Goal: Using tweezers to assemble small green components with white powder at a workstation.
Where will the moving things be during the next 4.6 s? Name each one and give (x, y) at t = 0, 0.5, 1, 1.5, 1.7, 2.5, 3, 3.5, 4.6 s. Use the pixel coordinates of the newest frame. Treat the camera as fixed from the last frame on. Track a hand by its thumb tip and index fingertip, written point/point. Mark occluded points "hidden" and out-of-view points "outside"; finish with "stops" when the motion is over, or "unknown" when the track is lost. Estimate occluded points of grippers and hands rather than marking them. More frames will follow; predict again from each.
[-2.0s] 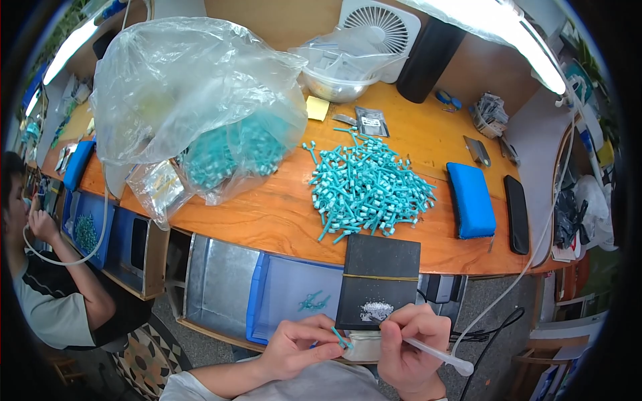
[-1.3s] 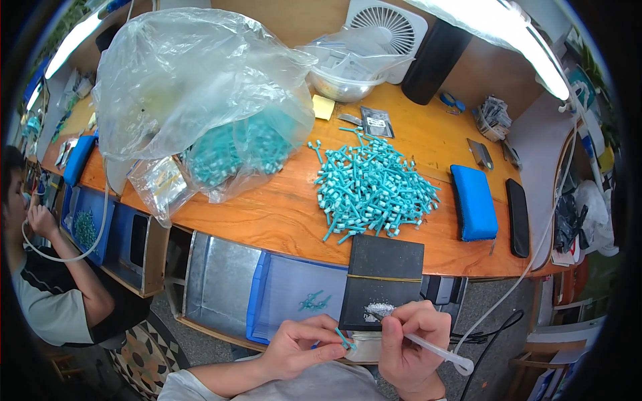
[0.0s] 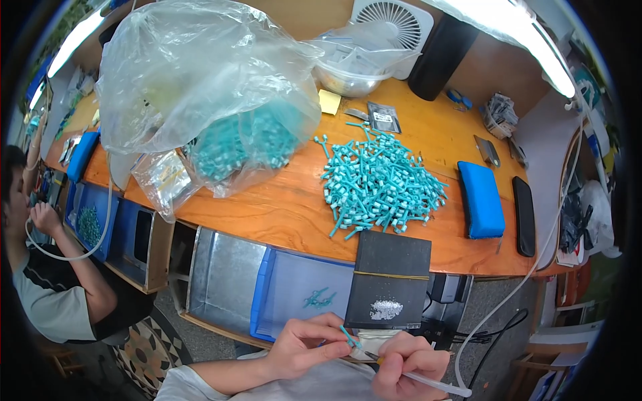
needle-tipped pickup pen with tube: (408, 374) (405, 373) (417, 374) (422, 343) (421, 342) (406, 369) (406, 370) (399, 375) (422, 362)
right hand: (385, 358)/(404, 371) (382, 356)/(400, 371) (396, 357)/(414, 370) (401, 324)/(420, 328) (401, 323)/(418, 330) (383, 352)/(403, 366) (382, 353)/(402, 365) (377, 355)/(395, 371) (399, 341)/(419, 351)

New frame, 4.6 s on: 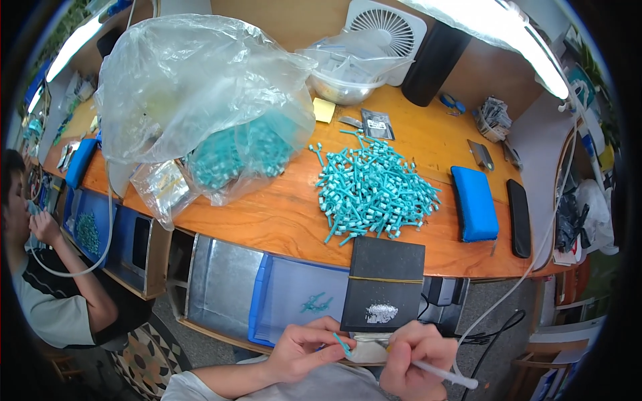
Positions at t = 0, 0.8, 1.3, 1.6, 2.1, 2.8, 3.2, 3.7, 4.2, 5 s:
needle-tipped pickup pen with tube: (417, 363) (392, 384) (400, 381) (421, 355) (417, 364) (388, 386) (384, 387) (424, 354) (420, 354) (390, 387)
right hand: (393, 342)/(414, 352) (371, 366)/(389, 382) (374, 364)/(395, 379) (402, 332)/(420, 340) (397, 344)/(415, 363) (366, 366)/(385, 384) (366, 365)/(382, 385) (408, 333)/(424, 340) (403, 333)/(421, 341) (368, 368)/(387, 384)

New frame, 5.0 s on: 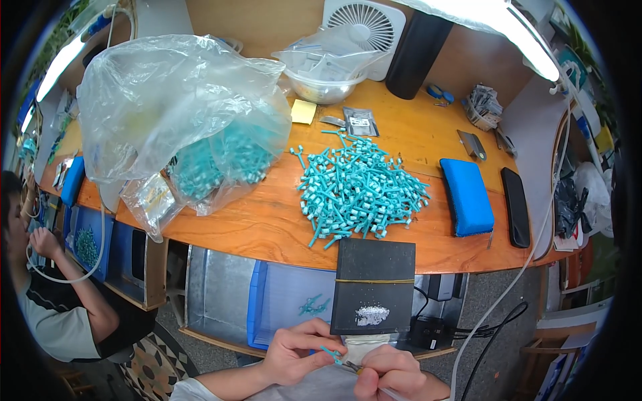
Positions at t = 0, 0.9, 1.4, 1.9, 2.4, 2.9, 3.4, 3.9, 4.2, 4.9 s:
small teal stemmed component: (332, 353) (331, 352) (331, 353) (331, 353) (332, 352) (331, 351) (336, 343) (336, 339) (336, 341) (333, 346)
needle-tipped pickup pen with tube: (385, 390) (424, 354) (396, 389) (383, 391) (400, 383) (424, 352) (410, 376) (400, 362) (397, 363) (411, 373)
right hand: (361, 371)/(382, 387) (406, 333)/(423, 339) (373, 372)/(397, 384) (360, 372)/(380, 386) (376, 365)/(398, 378) (408, 331)/(424, 339) (383, 361)/(405, 371) (372, 348)/(394, 348) (369, 350)/(391, 349) (384, 371)/(392, 369)

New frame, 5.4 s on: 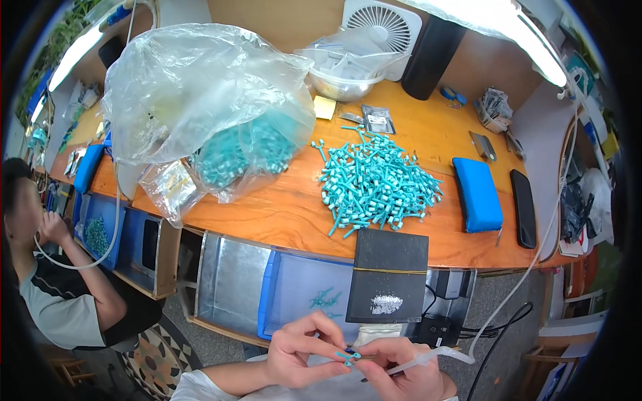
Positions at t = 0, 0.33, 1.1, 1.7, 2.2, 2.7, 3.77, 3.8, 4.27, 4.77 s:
small teal stemmed component: (347, 358) (353, 361) (335, 355) (349, 334) (350, 337) stops
needle-tipped pickup pen with tube: (405, 366) (406, 367) (413, 370) (430, 332) (427, 341) (425, 351) (409, 359) (409, 359) (416, 359) (422, 343)
left hand: (345, 370)/(346, 359) (347, 374)/(348, 360) (344, 363)/(346, 352) (347, 345)/(351, 336) (345, 349)/(352, 340) stops
right hand: (364, 364)/(368, 350) (367, 365)/(367, 356) (375, 374)/(380, 374) (407, 321)/(426, 318) unknown

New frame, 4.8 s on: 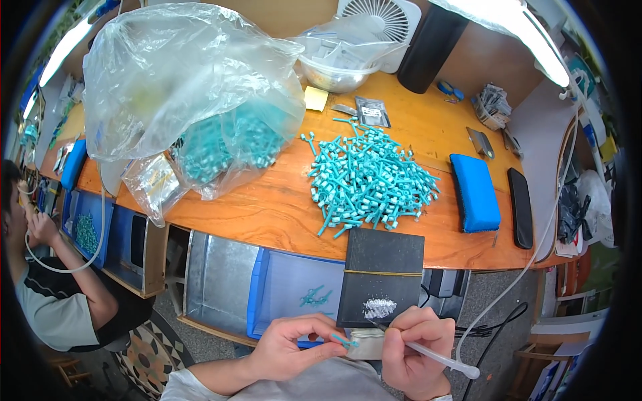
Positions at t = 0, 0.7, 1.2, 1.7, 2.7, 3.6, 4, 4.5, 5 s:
needle-tipped pickup pen with tube: (415, 347) (401, 369) (401, 369) (395, 373) (414, 343) (400, 370) (417, 366) (414, 344) (404, 369)
right hand: (390, 331)/(410, 330) (370, 360)/(388, 363) (370, 361)/(388, 364) (363, 363)/(380, 364) (387, 328)/(408, 326) (371, 359)/(386, 363) (389, 355)/(408, 359) (389, 328)/(409, 328) (378, 361)/(391, 362)

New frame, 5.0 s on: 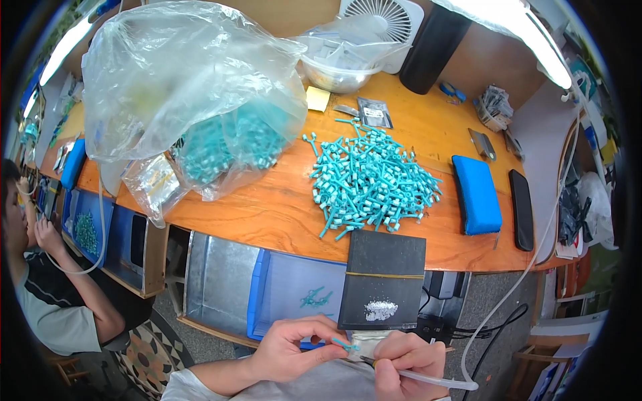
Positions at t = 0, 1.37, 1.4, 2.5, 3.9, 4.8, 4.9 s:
needle-tipped pickup pen with tube: (406, 373) (399, 377) (402, 376) (406, 377) (422, 351) (416, 354) (418, 357)
right hand: (380, 364)/(394, 366) (372, 367)/(386, 370) (374, 368)/(389, 369) (379, 369)/(396, 369) (401, 334)/(420, 335) (395, 336)/(416, 339) (389, 337)/(410, 338)

